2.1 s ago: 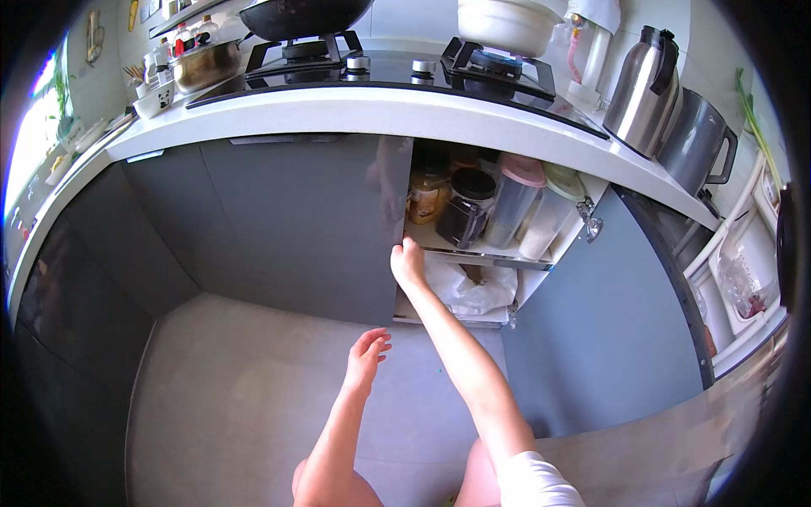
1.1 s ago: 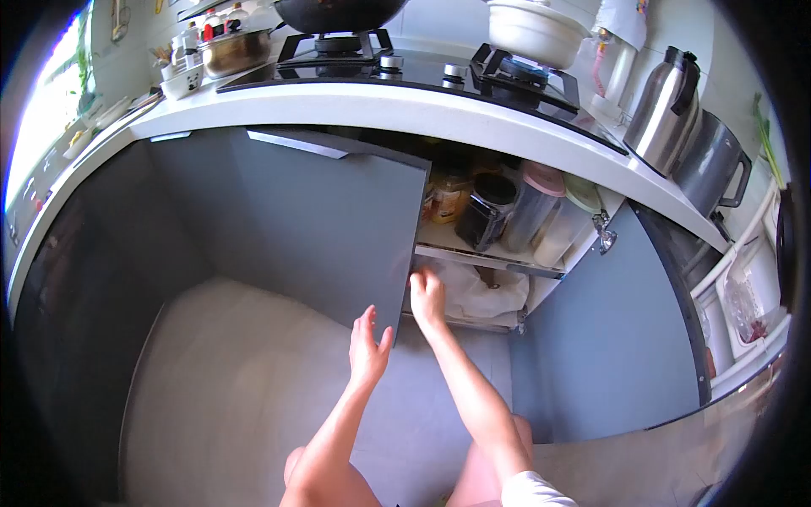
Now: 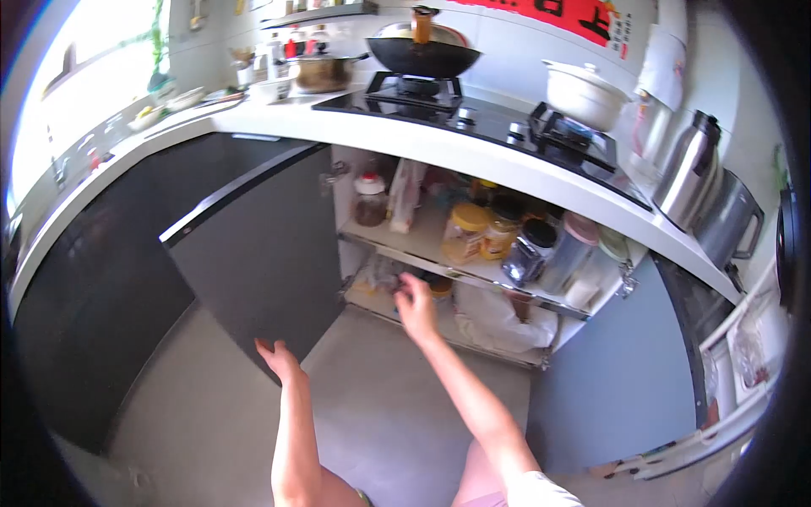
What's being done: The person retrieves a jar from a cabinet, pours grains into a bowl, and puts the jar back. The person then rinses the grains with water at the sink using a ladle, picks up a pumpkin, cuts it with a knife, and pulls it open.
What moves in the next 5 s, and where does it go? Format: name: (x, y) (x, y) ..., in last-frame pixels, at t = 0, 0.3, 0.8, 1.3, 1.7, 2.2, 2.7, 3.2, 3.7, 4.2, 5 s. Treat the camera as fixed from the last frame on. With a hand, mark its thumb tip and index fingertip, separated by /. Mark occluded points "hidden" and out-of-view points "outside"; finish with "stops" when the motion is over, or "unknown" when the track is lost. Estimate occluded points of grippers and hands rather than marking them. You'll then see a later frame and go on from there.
clear jar of yellow grains: (501, 234) (501, 234) (495, 227) (479, 228) (477, 236) (440, 275) hidden hidden outside (248, 0) (270, 37)
black jar lid: (508, 208) (508, 208) (506, 206) (489, 206) (486, 214) (444, 225) hidden hidden outside outside (220, 50)
left hand: (279, 342)/(258, 336) (377, 335)/(369, 320) (399, 336)/(405, 332) (427, 323)/(434, 320) (423, 325)/(429, 322) (382, 327)/(376, 322) unknown
right hand: (398, 294)/(404, 276) (460, 261)/(480, 245) (476, 244)/(506, 240) (468, 238)/(510, 238) (464, 247)/(502, 244) (439, 305)/(461, 287) unknown

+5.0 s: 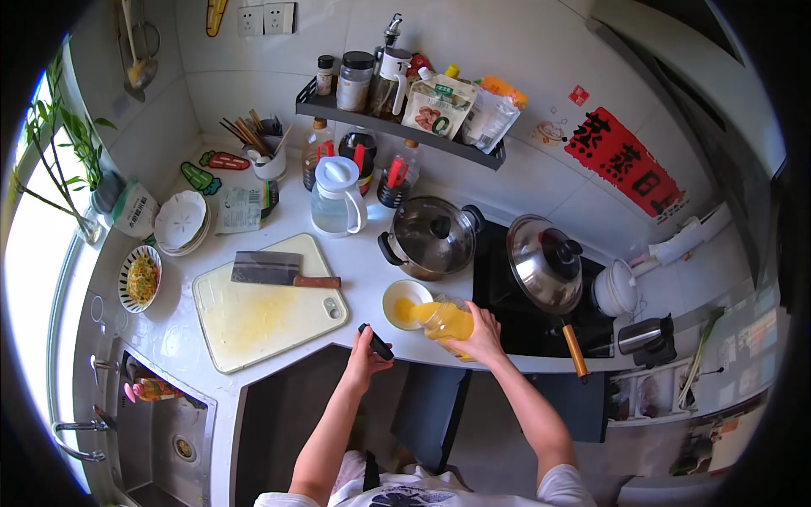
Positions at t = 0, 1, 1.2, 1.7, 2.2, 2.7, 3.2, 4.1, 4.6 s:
clear jar of yellow grains: (446, 321) (455, 316) (450, 319) (451, 323) (456, 321) (460, 321) (452, 324) (515, 415) (610, 493)
black jar lid: (376, 342) (375, 342) (375, 344) (370, 349) (371, 359) (369, 360) (362, 365) (475, 416) (611, 487)
left hand: (368, 329)/(373, 331) (360, 326)/(372, 329) (361, 328)/(373, 331) (357, 333)/(372, 342) (358, 343)/(373, 354) (359, 350)/(364, 347) (351, 353)/(362, 355) (485, 441)/(469, 383) (607, 501)/(623, 469)
right hand: (449, 342)/(467, 302) (453, 337)/(474, 295) (451, 340)/(470, 299) (449, 344)/(471, 303) (453, 342)/(477, 300) (456, 341)/(482, 301) (448, 345)/(474, 304) (502, 431)/(535, 382) (590, 501)/(621, 477)

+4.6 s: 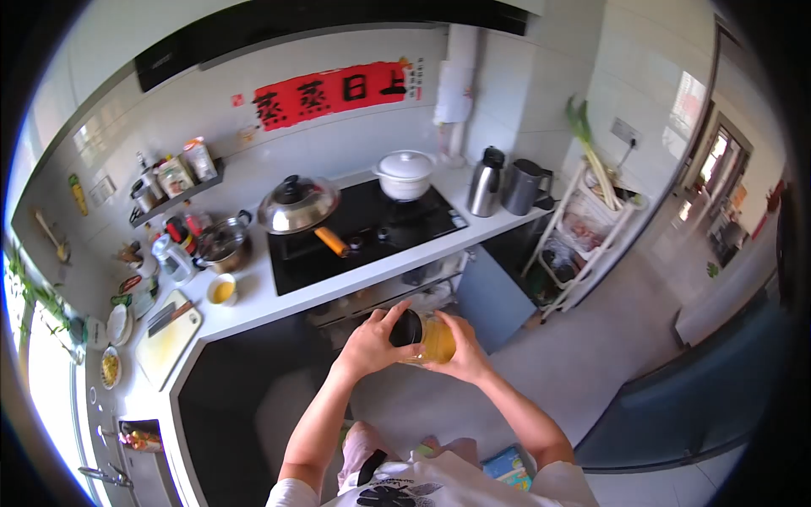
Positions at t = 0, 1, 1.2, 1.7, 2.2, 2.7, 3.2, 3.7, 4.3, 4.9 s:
dark gray cabinet door: (323, 349) (323, 349) (323, 349) (323, 349) (323, 349) (323, 349) (326, 365) (350, 317) (350, 318) (328, 345)
blue-gray cabinet door: (492, 298) (492, 298) (492, 298) (492, 298) (492, 298) (492, 298) (492, 298) (492, 298) (491, 298) (450, 302)
clear jar of yellow grains: (432, 340) (499, 278) (499, 280) (458, 314) (388, 304) (383, 289) (388, 290) (388, 290) hidden hidden
black jar lid: (404, 328) (484, 265) (486, 268) (450, 314) (388, 286) hidden hidden hidden hidden hidden
left hand: (423, 351)/(408, 299) (501, 274)/(487, 242) (500, 280)/(492, 250) (454, 328)/(450, 296) (405, 344)/(390, 338) (365, 367)/(352, 360) (346, 399)/(335, 399) (408, 307)/(396, 309) (416, 284)/(393, 276) (425, 326)/(419, 327)
right hand: (427, 363)/(440, 313) (494, 303)/(502, 265) (497, 304)/(499, 264) (460, 331)/(452, 306) (385, 304)/(402, 293) (378, 300)/(384, 295) (386, 326)/(382, 327) (462, 284)/(458, 280) (517, 279)/(520, 277) (458, 294)/(456, 294)

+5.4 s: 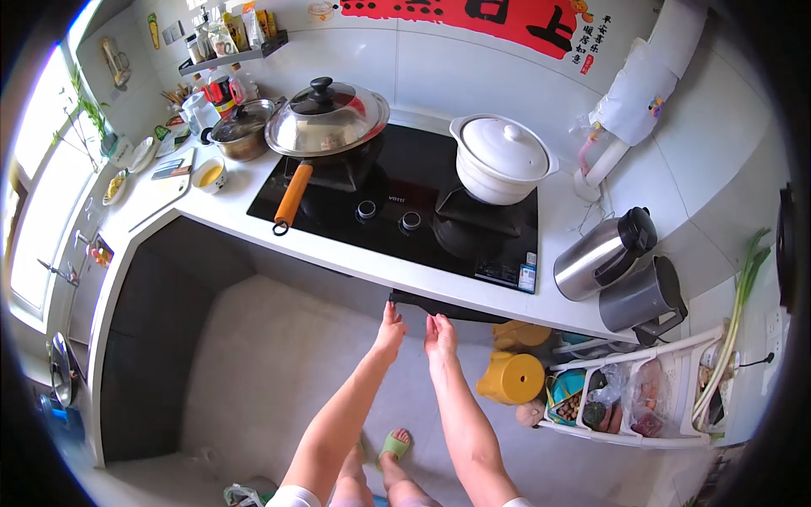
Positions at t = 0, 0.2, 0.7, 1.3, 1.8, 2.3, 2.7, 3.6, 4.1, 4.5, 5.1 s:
blue-gray cabinet door: (450, 309) (450, 310) (455, 314) (432, 312) (432, 312) hidden hidden hidden hidden hidden hidden
small white bowl: (209, 176) (209, 176) (209, 176) (209, 176) (209, 176) (210, 174) (160, 173) (80, 156) (90, 140) (87, 145) (61, 216)
steel ladle: hidden hidden hidden hidden (118, 65) (118, 65) (118, 65) (118, 65) (121, 60) (119, 64) (83, 168)
left hand: (404, 324)/(387, 300) (407, 321)/(391, 290) (413, 316)/(399, 282) (320, 293)/(329, 289) (156, 238)/(164, 230) (153, 211)/(160, 208) (134, 191)/(143, 191) (75, 161)/(81, 163) (83, 146)/(90, 149) (81, 151)/(89, 153) (58, 225)/(66, 225)
right hand: (437, 314)/(440, 314) (436, 307)/(438, 305) (436, 305)/(442, 300) (340, 293)/(335, 290) (193, 217)/(191, 218) (220, 181)/(221, 192) (174, 171)/(178, 181) (100, 114)/(101, 114) (122, 66)/(126, 64) (119, 58)/(124, 57) (86, 160)/(85, 170)

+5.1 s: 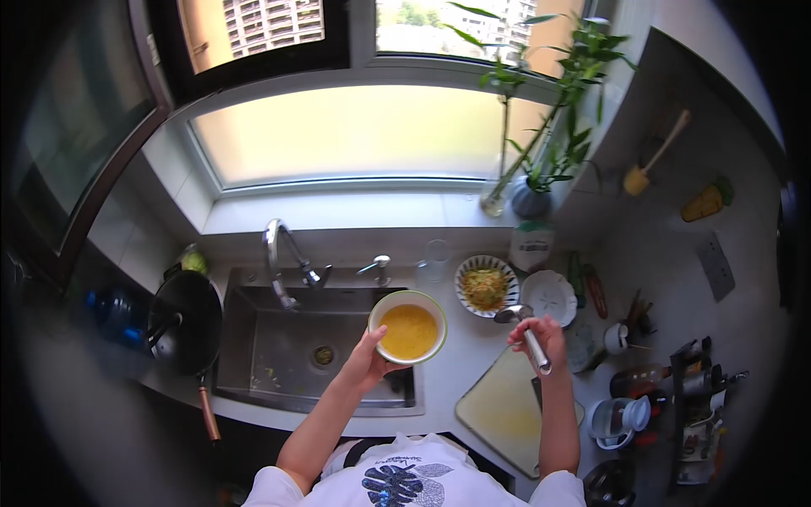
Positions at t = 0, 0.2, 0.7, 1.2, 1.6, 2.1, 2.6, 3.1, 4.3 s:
small white bowl: (407, 327) (334, 343) (284, 337) (299, 329) (303, 327) (309, 318) (302, 322) (298, 348) (306, 355)
steel ladle: (528, 335) (442, 343) (312, 278) (318, 279) (319, 281) (326, 280) (317, 265) (376, 331) (335, 373)
left hand: (384, 328)/(395, 321) (318, 348)/(327, 338) (272, 343)/(279, 337) (283, 335)/(296, 333) (288, 334)/(299, 331) (294, 322)/(305, 320) (286, 326)/(299, 324) (281, 351)/(294, 347) (288, 357)/(301, 352)
right hand: (542, 321)/(522, 324) (446, 347)/(441, 348) (332, 274)/(324, 265) (331, 277)/(334, 281) (333, 280)/(334, 283) (338, 280)/(341, 282) (330, 268)/(332, 268) (390, 356)/(391, 351) (347, 389)/(341, 382)

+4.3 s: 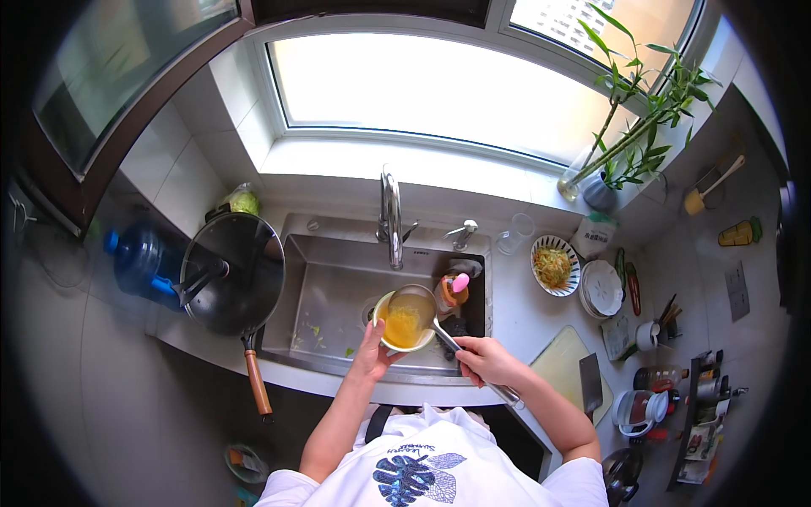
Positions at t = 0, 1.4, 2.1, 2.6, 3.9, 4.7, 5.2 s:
steel ladle: (447, 340) (435, 328) (438, 322) (450, 353) (447, 356) (452, 330) (470, 325)
left hand: (381, 321)/(385, 314) (363, 321)/(385, 320) (368, 319)/(380, 313) (381, 320)/(389, 313) (381, 322)/(388, 317) (379, 316)/(392, 310) (373, 318)/(378, 312)
right hand: (458, 357)/(447, 350) (454, 345)/(437, 327) (452, 341)/(443, 319) (455, 358)/(442, 351) (450, 363)/(438, 355) (467, 357)/(462, 333) (476, 343)/(473, 319)

